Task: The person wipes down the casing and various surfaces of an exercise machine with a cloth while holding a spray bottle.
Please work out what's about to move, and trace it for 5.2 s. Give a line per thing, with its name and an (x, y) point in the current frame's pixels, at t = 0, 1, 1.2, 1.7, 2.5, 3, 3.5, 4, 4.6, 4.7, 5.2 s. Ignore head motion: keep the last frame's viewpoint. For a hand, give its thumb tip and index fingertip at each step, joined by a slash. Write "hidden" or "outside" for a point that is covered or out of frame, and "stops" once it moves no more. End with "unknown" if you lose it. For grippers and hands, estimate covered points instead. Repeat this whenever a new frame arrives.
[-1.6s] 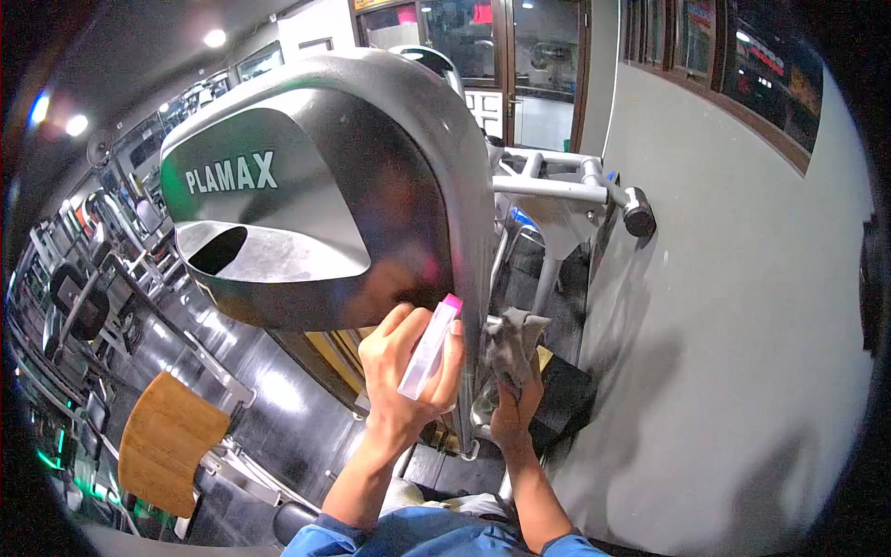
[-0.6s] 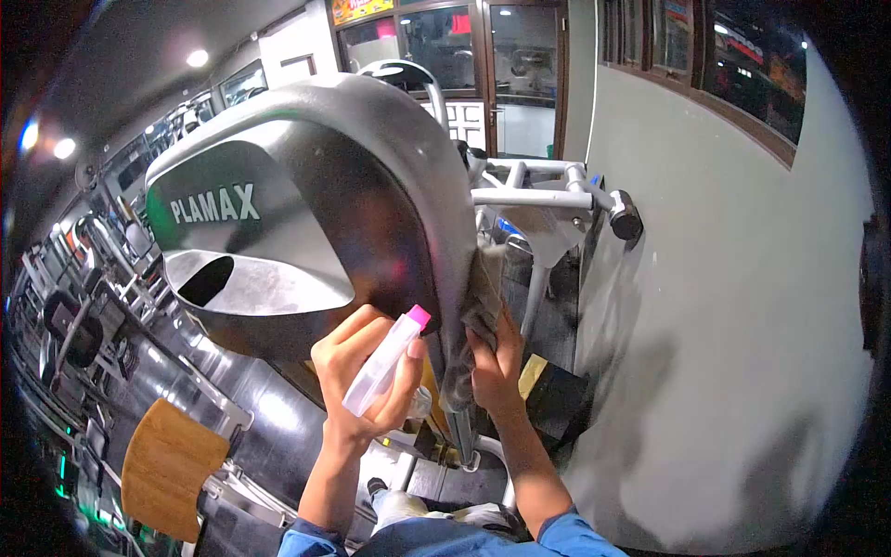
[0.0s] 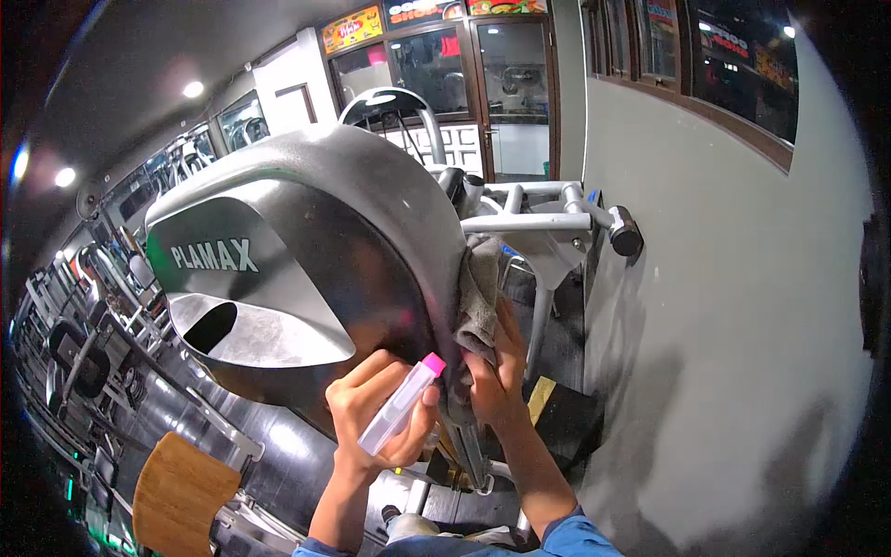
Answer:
clear spray bottle with pink nozzle: (400, 409) (372, 393) (367, 388) (352, 400) (348, 404) (345, 402) (341, 403) (341, 406) (321, 424) (319, 419) (303, 391)
gray cleaning cloth: (477, 304) (477, 289) (479, 303) (459, 328) (480, 230) (455, 231) (440, 246) (465, 317) (445, 320) (426, 347) (480, 344)
left hand: (431, 390)/(418, 390) (382, 338)/(395, 362) (382, 324)/(395, 358) (365, 334)/(378, 370) (349, 346)/(378, 368) (342, 348)/(377, 365) (342, 352)/(376, 367) (353, 348)/(379, 374) (328, 365)/(349, 391) (327, 362)/(347, 387) (314, 309)/(337, 342)
right hand: (456, 347)/(461, 297) (471, 319)/(468, 273) (468, 323)/(467, 271) (448, 373)/(445, 333) (480, 261)/(467, 231) (453, 267)/(456, 205) (431, 307)/(431, 263) (448, 359)/(452, 333) (439, 360)/(437, 330) (423, 383)/(428, 351) (460, 360)/(472, 333)

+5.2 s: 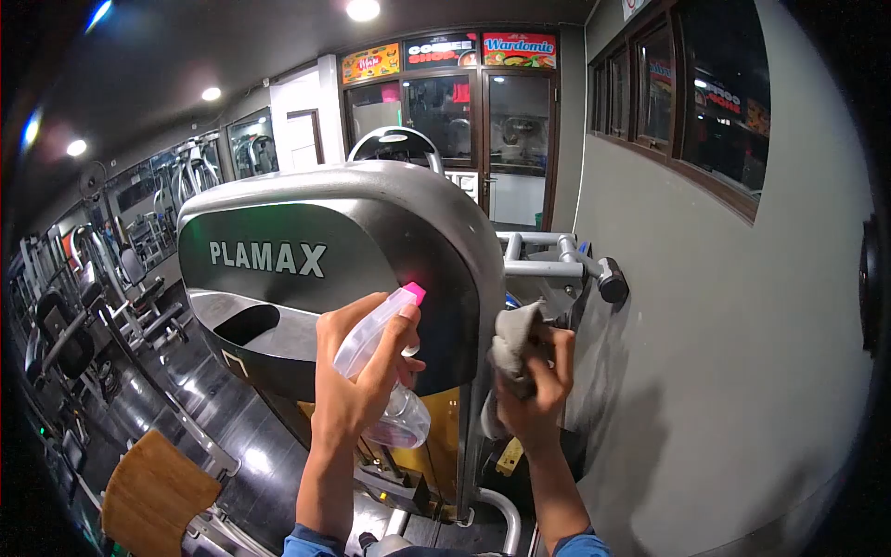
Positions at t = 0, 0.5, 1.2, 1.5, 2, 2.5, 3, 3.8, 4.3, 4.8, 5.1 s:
clear spray bottle with pink nozzle: (386, 373) (338, 381) (345, 396) (347, 400) (348, 400) (344, 391) (313, 322) (329, 266) (334, 251) (309, 253) (285, 244)
gray cleaning cloth: (512, 351) (443, 326) (488, 359) (455, 396) (492, 358) (450, 281) (409, 233) (504, 240) (502, 211) (437, 187) (463, 194)
left hand: (414, 304)/(415, 337) (342, 334)/(364, 350) (356, 357)/(368, 368) (354, 371)/(368, 377) (359, 370)/(372, 372) (350, 350)/(371, 353) (328, 255)/(356, 278) (360, 217)/(374, 201) (363, 175)/(367, 193) (327, 172)/(324, 192) (296, 174)/(314, 208)
right hand: (496, 363)/(506, 342) (452, 359)/(457, 335) (475, 373)/(485, 370) (442, 417)/(440, 404) (469, 376)/(479, 360) (451, 305)/(455, 276) (418, 262)/(408, 220) (506, 263)/(496, 231) (519, 232)/(500, 197) (459, 196)/(421, 169) (497, 208)/(454, 178)

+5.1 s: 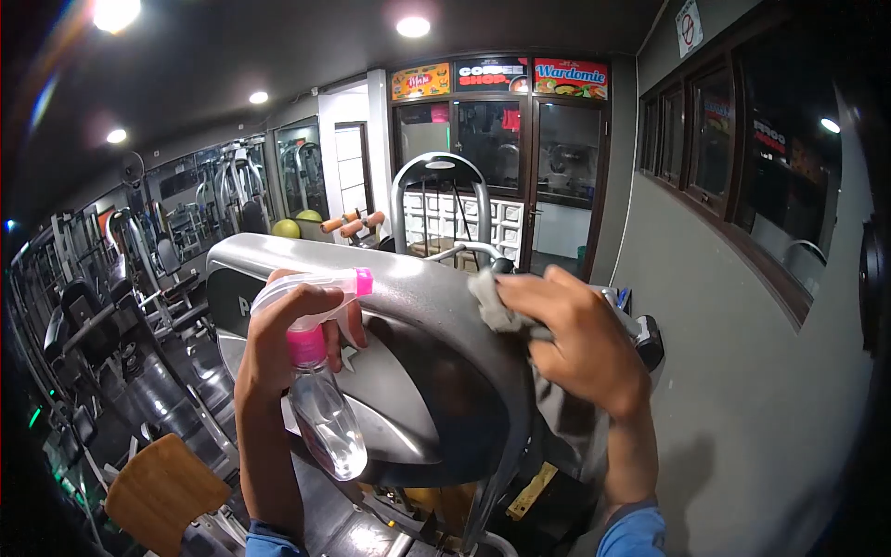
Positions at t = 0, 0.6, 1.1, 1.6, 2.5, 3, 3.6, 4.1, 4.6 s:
clear spray bottle with pink nozzle: (312, 365) (270, 339) (261, 334) (279, 362) (249, 384) (284, 416) (284, 421) (289, 428) (283, 435)
gray cleaning cloth: (508, 309) (467, 315) (464, 318) (447, 338) (488, 424) (532, 471) (440, 392) (400, 338) (426, 454)
left hand: (321, 289)/(344, 319) (274, 289)/(328, 314) (285, 300)/(288, 338) (302, 331)/(304, 355) (269, 348)/(290, 392) (315, 374)/(339, 407) (304, 374)/(323, 411) (301, 375)/(330, 414) (299, 395)/(323, 433)
right hand: (543, 329)/(501, 290) (483, 320)/(464, 276) (462, 286)/(468, 263) (451, 368)/(458, 311) (471, 458)/(486, 421) (527, 479)/(553, 453) (437, 423)/(423, 388) (418, 379)/(387, 340) (423, 469)/(426, 450)

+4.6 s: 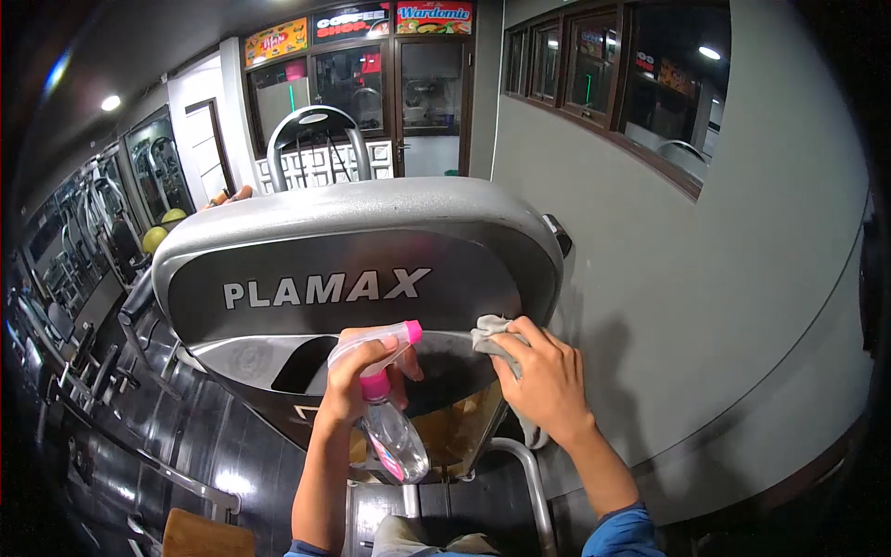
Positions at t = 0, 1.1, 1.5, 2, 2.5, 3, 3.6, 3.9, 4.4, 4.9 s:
clear spray bottle with pink nozzle: (379, 397) (390, 413) (396, 412) (394, 412) (338, 424) (324, 443) (368, 455) (332, 461) (323, 448) (299, 429)
gray cleaning cloth: (496, 344) (467, 392) (456, 407) (480, 388) (425, 350) (415, 365) (457, 414) (445, 411) (424, 376) (385, 379)
left hand: (387, 340)/(411, 372) (406, 371)/(419, 392) (418, 371)/(424, 392) (412, 365)/(421, 389) (345, 374)/(364, 396) (335, 397)/(350, 415) (386, 418)/(390, 435) (337, 422)/(348, 435) (327, 411)/(345, 421) (298, 376)/(324, 392)
right hand: (499, 359)/(495, 340) (457, 407)/(456, 400) (466, 408)/(472, 390) (479, 396)/(481, 370) (429, 366)/(428, 352) (416, 375)/(404, 357) (455, 410)/(463, 388) (436, 415)/(440, 394) (425, 401)/(414, 375) (374, 361)/(360, 348)

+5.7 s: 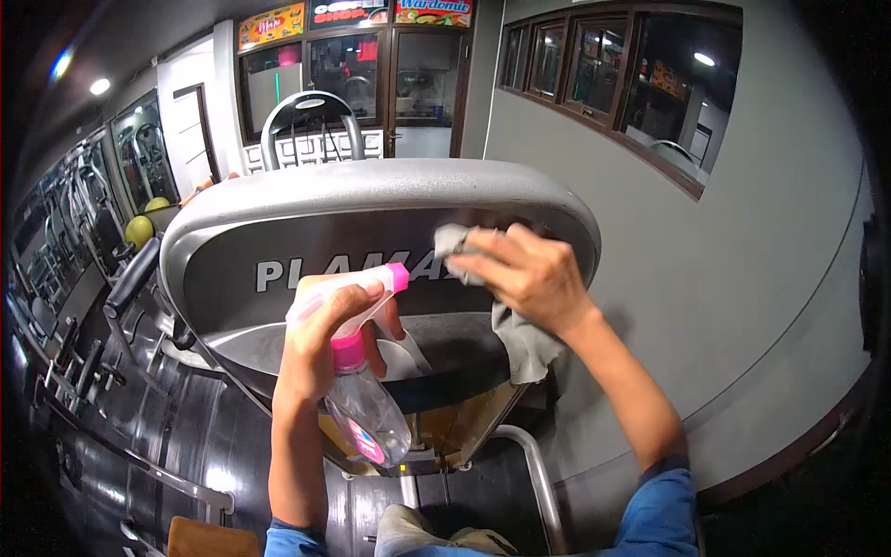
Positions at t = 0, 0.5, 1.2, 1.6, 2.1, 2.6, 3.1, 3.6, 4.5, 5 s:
clear spray bottle with pink nozzle: (352, 365) (350, 356) (334, 303) (336, 281) (331, 278) (316, 278) (297, 263) stops
gray cleaning cloth: (487, 285) (472, 301) (525, 263) (511, 263) (491, 234) (455, 249) (445, 247) (445, 259) (436, 262) (441, 274)
left hand: (370, 286)/(391, 324) (355, 271)/(389, 320) (301, 198)/(359, 252) (344, 218)/(374, 251) (354, 222)/(372, 258) (326, 216)/(354, 244) (341, 178)/(336, 232) (319, 179)/(324, 229) (320, 195)/(320, 237) (317, 184)/(325, 227)
right hand: (486, 268)/(461, 259) (486, 309)/(473, 304) (523, 226)/(505, 189) (511, 214)/(504, 176) (483, 162)/(474, 157) (447, 191)/(437, 168) (442, 187)/(434, 164) (439, 167)/(430, 156) (444, 245)/(423, 231) (437, 266)/(436, 264)

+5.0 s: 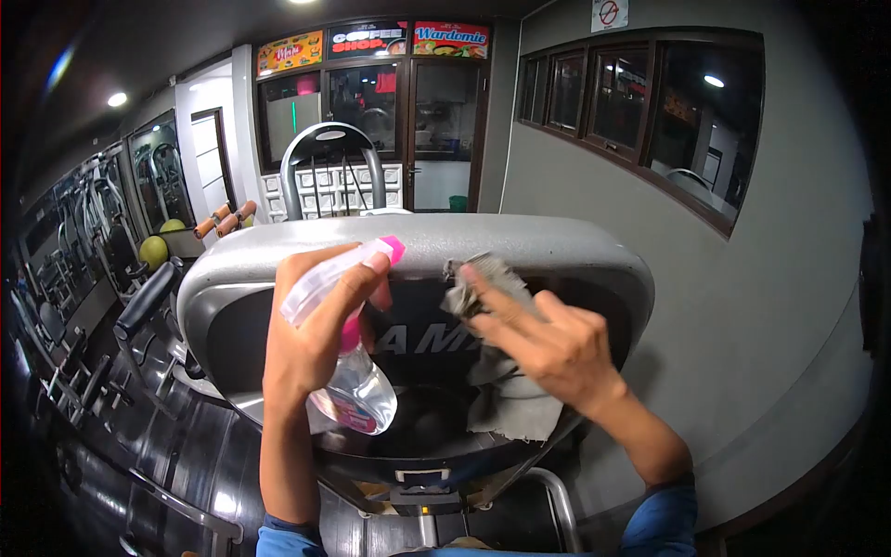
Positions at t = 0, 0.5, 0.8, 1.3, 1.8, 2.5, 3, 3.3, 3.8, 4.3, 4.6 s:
clear spray bottle with pink nozzle: (348, 338) (361, 449) (383, 499) (391, 493) (372, 494) (346, 483) (339, 478) (341, 476) (338, 478) (347, 480) (350, 485)
gray cleaning cloth: (501, 341) (475, 385) (539, 379) (549, 393) (541, 431) (505, 462) (491, 476) (481, 469) (480, 461) (516, 453) (455, 470)
left hand: (379, 252)/(383, 297) (396, 351)/(387, 367) (413, 427)/(411, 446) (423, 436)/(429, 418) (378, 424)/(397, 454) (342, 427)/(374, 454) (339, 443)/(374, 456) (342, 438)/(377, 451) (337, 436)/(371, 455) (345, 434)/(373, 451) (348, 438)/(373, 451)
right hand: (498, 333)/(495, 331) (483, 373)/(466, 361) (559, 339)/(532, 337) (535, 371)/(512, 361) (527, 426)/(503, 423) (474, 415)/(479, 411) (461, 414)/(459, 407) (409, 415)/(411, 409) (443, 437)/(439, 428) (528, 439)/(502, 415) (462, 486)/(460, 484)

